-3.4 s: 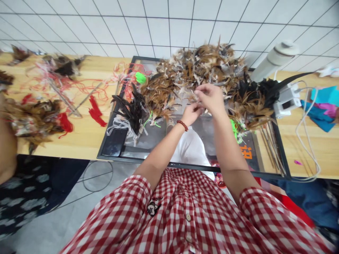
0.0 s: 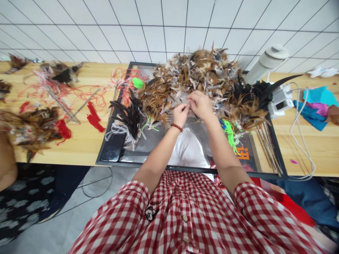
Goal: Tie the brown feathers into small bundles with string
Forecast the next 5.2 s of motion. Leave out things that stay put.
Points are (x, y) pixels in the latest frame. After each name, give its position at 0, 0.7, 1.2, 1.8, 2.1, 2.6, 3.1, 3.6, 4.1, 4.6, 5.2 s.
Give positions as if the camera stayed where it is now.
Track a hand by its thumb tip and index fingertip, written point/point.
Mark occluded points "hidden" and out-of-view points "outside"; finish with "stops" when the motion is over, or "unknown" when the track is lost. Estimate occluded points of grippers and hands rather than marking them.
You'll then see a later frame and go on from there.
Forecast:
small bunch of brown feathers: (189, 103) (177, 98) (184, 103) (191, 103) (191, 102) (192, 102) (191, 104) (180, 99) (182, 98) (190, 104) (176, 100)
left hand: (190, 103)/(189, 107) (176, 96)/(176, 98) (186, 98)/(184, 102) (192, 104)/(192, 105) (193, 104)/(192, 107) (192, 103)/(191, 108) (196, 106)/(193, 112) (180, 99)/(182, 101) (184, 100)/(185, 101) (189, 108)/(191, 109) (178, 97)/(179, 102)
right hand: (191, 100)/(186, 100) (197, 108)/(193, 107) (189, 105)/(189, 107) (192, 94)/(195, 98) (189, 97)/(193, 98) (189, 100)/(195, 106) (187, 105)/(193, 107) (193, 106)/(191, 104) (197, 104)/(194, 103) (195, 103)/(191, 102) (185, 97)/(182, 97)

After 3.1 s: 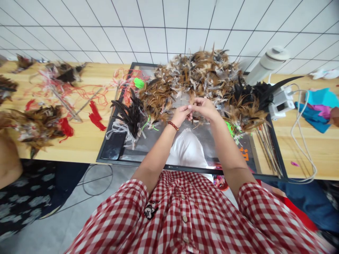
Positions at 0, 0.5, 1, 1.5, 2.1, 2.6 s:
small bunch of brown feathers: (191, 104) (180, 100) (182, 98) (190, 104) (176, 100) (182, 101)
left hand: (196, 107)/(192, 112) (180, 99)/(183, 101) (184, 101)/(185, 101) (189, 108)/(191, 109) (178, 97)/(179, 102) (186, 100)/(186, 103)
right hand: (186, 105)/(193, 108) (193, 106)/(191, 105) (197, 105)/(194, 104) (195, 104)/(191, 103) (185, 98)/(182, 97) (191, 103)/(185, 104)

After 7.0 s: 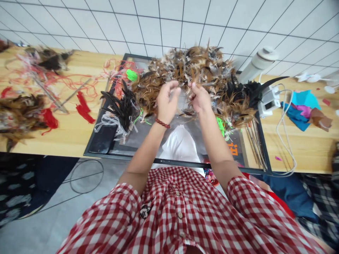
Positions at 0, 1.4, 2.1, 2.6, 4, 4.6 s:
small bunch of brown feathers: (191, 86) (184, 94) (177, 97) (177, 96) (175, 94) (171, 95)
left hand: (179, 88)/(179, 85) (181, 96)/(182, 96) (178, 99)/(179, 100) (179, 93)/(177, 92) (175, 91)/(175, 92) (170, 89)/(170, 91)
right hand: (191, 79)/(187, 85) (180, 87)/(180, 94) (180, 100)/(174, 94) (175, 95)/(179, 104) (176, 90)/(176, 97) (179, 88)/(179, 95)

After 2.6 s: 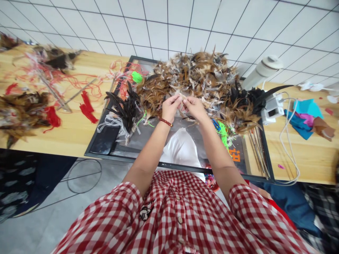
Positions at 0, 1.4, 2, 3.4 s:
left hand: (183, 96)/(181, 95) (180, 94)/(179, 95) (175, 92)/(175, 94) (183, 96)/(183, 99)
right hand: (180, 98)/(183, 107) (181, 94)/(180, 100) (185, 91)/(184, 98) (184, 99)/(177, 97)

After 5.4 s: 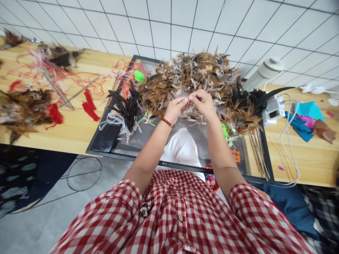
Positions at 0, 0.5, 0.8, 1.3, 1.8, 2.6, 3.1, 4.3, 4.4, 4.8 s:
small bunch of brown feathers: (188, 100) (187, 99) (188, 100) (180, 97) (189, 102) (187, 103) (176, 96) (182, 100) (180, 98) (169, 95)
left hand: (192, 98)/(190, 100) (191, 97)/(187, 102) (193, 100)/(188, 107) (184, 96)/(183, 101) (190, 102)/(189, 106) (193, 101)/(188, 108) (177, 91)/(176, 97) (186, 97)/(184, 99) (183, 94)/(181, 99) (167, 88)/(170, 94)
right hand: (187, 95)/(188, 100) (188, 98)/(183, 95) (185, 97)/(186, 100) (192, 118)/(189, 117) (193, 104)/(189, 104) (189, 100)/(186, 101) (187, 110)/(185, 108) (184, 103)/(183, 106) (184, 103)/(183, 105) (184, 110)/(183, 112)

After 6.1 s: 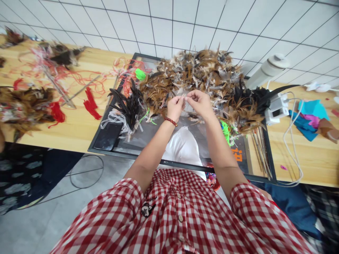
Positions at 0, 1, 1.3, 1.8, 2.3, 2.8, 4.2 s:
small bunch of brown feathers: (184, 97) (188, 98) (192, 97) (186, 93) (179, 93) (160, 88) (180, 98)
left hand: (188, 93)/(185, 101) (191, 96)/(188, 101) (195, 98)/(191, 106) (188, 96)/(187, 93) (180, 91)/(180, 94) (158, 83)/(161, 86) (182, 95)/(181, 98)
right hand: (186, 98)/(186, 99) (187, 95)/(187, 96) (199, 85)/(196, 92) (195, 90)/(195, 94) (189, 102)/(186, 101) (189, 107)/(185, 103) (202, 112)/(197, 108)

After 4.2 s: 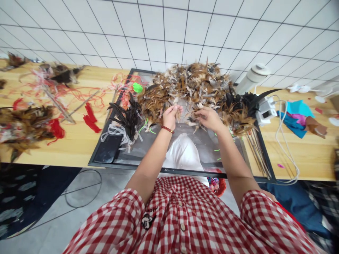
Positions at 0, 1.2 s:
small bunch of brown feathers: (176, 107) (188, 110)
left hand: (179, 103)/(178, 106) (191, 110)/(189, 113)
right hand: (199, 118)/(194, 115) (193, 104)/(194, 104)

